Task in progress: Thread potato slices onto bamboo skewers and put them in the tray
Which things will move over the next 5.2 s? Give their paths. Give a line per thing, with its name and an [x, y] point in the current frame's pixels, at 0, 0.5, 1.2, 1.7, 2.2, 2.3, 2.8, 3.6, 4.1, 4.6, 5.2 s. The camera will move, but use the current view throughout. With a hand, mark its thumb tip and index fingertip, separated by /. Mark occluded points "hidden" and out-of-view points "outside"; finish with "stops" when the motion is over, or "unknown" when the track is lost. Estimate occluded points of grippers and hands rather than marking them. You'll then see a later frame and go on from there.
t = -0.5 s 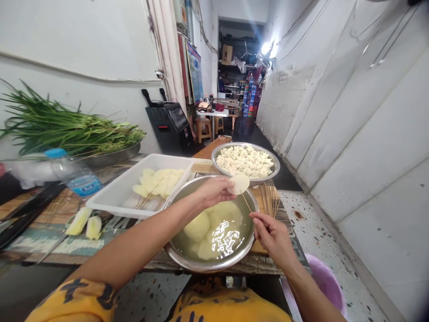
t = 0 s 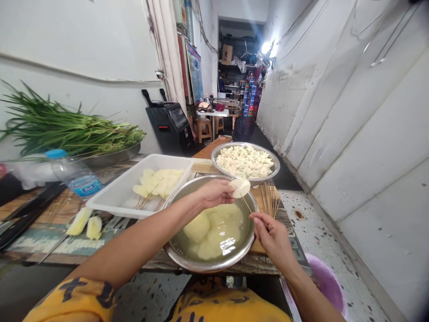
bamboo skewer: [253, 216] [271, 238] [256, 218] [266, 213] [260, 219] [256, 222] [250, 218] [253, 219] stops
round potato slice: [240, 188] [243, 188] [246, 188] [260, 195] [255, 204] [250, 209] [248, 211] [249, 212] [249, 207] [250, 209] [251, 210]
round potato slice: hidden hidden hidden hidden [237, 197] [232, 189] [226, 175] [231, 175] stops
left hand: [240, 189]/[236, 190] [242, 185]/[240, 189] [241, 186]/[243, 190] [241, 198]/[243, 198] [239, 200]/[234, 200] [235, 188]/[231, 190] [229, 176]/[226, 176] [228, 176]/[225, 181] [232, 177]/[229, 180] [232, 177]/[228, 180] [227, 176]/[227, 178]
right hand: [253, 218]/[248, 218] [258, 217]/[249, 216] [256, 218]/[249, 219] [263, 212]/[257, 215] [262, 223]/[255, 225] [260, 226]/[253, 229] [257, 229]/[251, 233] [258, 230]/[250, 232] [258, 227]/[249, 223] [260, 229]/[252, 223] [261, 234]/[253, 226]

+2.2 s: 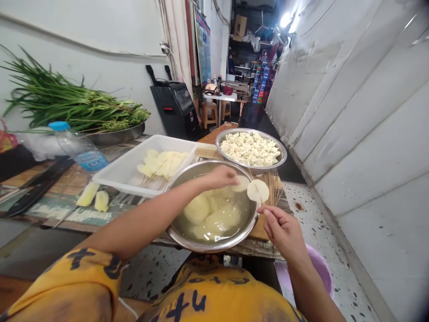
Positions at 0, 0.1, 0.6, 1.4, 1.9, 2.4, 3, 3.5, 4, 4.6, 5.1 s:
bamboo skewer: [261, 207] [258, 209] [252, 205] [255, 206] [255, 203] [256, 205] [256, 205] [257, 203] [257, 205] [257, 209] [259, 209]
round potato slice: [258, 191] [253, 196] [250, 198] [252, 199] [251, 194] [253, 196] [253, 197] [254, 194] [254, 197] stops
round potato slice: [240, 183] [235, 175] [230, 160] [235, 160] [235, 162] [235, 163] [235, 162] [233, 163] [241, 164] [239, 165] [243, 167]
left hand: [242, 186]/[237, 186] [239, 174]/[234, 176] [233, 161]/[231, 161] [232, 162]/[229, 167] [236, 163]/[233, 166] [236, 163]/[232, 166] [232, 161]/[231, 163] [231, 164]/[232, 165] [237, 162]/[239, 166] [236, 162]/[238, 166] [239, 165]/[241, 167]
right hand: [263, 210]/[257, 212] [261, 214]/[254, 215] [258, 215]/[251, 219] [259, 217]/[251, 218] [259, 214]/[250, 209] [261, 216]/[253, 210] [262, 221]/[254, 212] [262, 213]/[252, 211] [262, 215]/[251, 212] [261, 223]/[249, 216] [261, 221]/[251, 217]

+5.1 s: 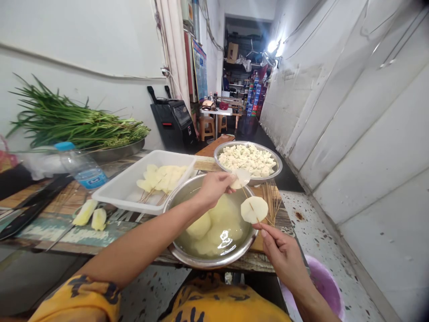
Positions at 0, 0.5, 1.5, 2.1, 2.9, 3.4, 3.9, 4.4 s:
bamboo skewer: [257, 219] [259, 219] [267, 209] [253, 220] [255, 217] stops
round potato slice: [254, 209] [255, 209] [265, 200] [250, 212] [252, 210] [254, 212] [253, 211] [252, 209]
round potato slice: [240, 179] [244, 182] [258, 186] [240, 200] [243, 198] stops
small thin potato slice: hidden hidden [232, 228] [229, 176] [231, 174] stops
left hand: [236, 177]/[239, 179] [241, 181]/[243, 185] [235, 227]/[236, 224] [230, 175]/[226, 175] [232, 176]/[226, 176] [234, 177]/[227, 177] stops
right hand: [261, 232]/[251, 228] [262, 228]/[251, 225] [269, 221]/[261, 218] [259, 232]/[251, 232] [261, 229]/[252, 228] stops

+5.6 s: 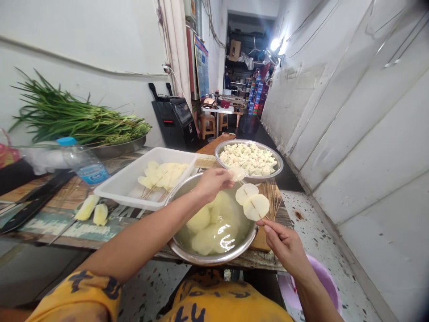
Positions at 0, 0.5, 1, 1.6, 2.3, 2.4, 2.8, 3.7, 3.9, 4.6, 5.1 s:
bamboo skewer: [259, 215] [263, 220] [267, 218] [267, 218] [259, 222] [259, 222] [260, 221] [260, 219] [257, 218] stops
round potato slice: [256, 207] [259, 212] [264, 212] [264, 211] [255, 216] [256, 216] [257, 214] [257, 213] [255, 213] stops
round potato slice: [247, 194] [249, 197] [254, 197] [255, 196] [245, 203] [246, 203] [247, 201] [248, 199] [246, 199] [246, 196] [244, 199]
small thin potato slice: [236, 174] [233, 169] [228, 205] hidden hidden hidden hidden hidden hidden hidden hidden
round potato slice: hidden hidden hidden hidden [232, 179] [232, 178] [235, 176] [236, 174] [241, 175] [238, 182] [229, 174]
left hand: [234, 174]/[234, 176] [233, 169]/[230, 172] [227, 211]/[223, 209] [223, 246]/[226, 241] [233, 175]/[231, 174] [233, 174]/[232, 172] [233, 177]/[231, 176] [239, 181]/[237, 169] [235, 177]/[230, 170] [240, 181]/[238, 178] [231, 169]/[228, 169]
right hand: [265, 229]/[255, 224] [269, 236]/[260, 231] [274, 235]/[265, 229] [274, 233]/[266, 230] [266, 237]/[258, 233] [266, 236]/[257, 232] [267, 234]/[258, 229] [267, 234]/[258, 230] [264, 233]/[255, 230] stops

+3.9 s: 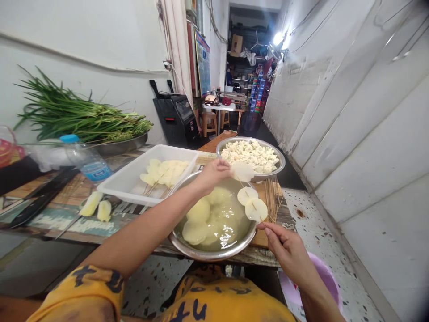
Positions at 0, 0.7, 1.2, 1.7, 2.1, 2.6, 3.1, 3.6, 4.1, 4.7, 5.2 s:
bamboo skewer: [259, 216] [259, 214] [257, 215] [258, 215] [258, 214] [258, 212] [260, 213] [258, 207] [255, 196] stops
round potato slice: [256, 210] [256, 208] [254, 210] [254, 209] [255, 207] [255, 205] [257, 206] [256, 200] [254, 186] [256, 185] [252, 187]
round potato slice: [247, 196] [247, 193] [245, 197] [245, 197] [245, 194] [246, 191] [248, 192] [247, 184] [248, 173] [247, 162] [247, 173]
round potato slice: [242, 172] [240, 179] [231, 171] [234, 172] [234, 173] [236, 174] [239, 176] [240, 172] [243, 160] [242, 147] [237, 151]
left hand: [237, 175]/[232, 167] [241, 178]/[239, 175] [232, 166]/[229, 166] [235, 169]/[234, 165] [234, 168]/[232, 167] [236, 171]/[236, 172] [240, 173]/[236, 177] [238, 167]/[239, 169] [252, 185]/[251, 189] [249, 176]/[251, 184] [245, 169]/[247, 174]
right hand: [265, 230]/[257, 227] [265, 226]/[257, 225] [264, 229]/[255, 227] [264, 229]/[254, 226] [266, 228]/[255, 223] [265, 228]/[255, 223] [266, 227]/[256, 222] [263, 220]/[255, 217] [258, 209]/[251, 206] [259, 208]/[250, 207] [258, 212]/[250, 212]

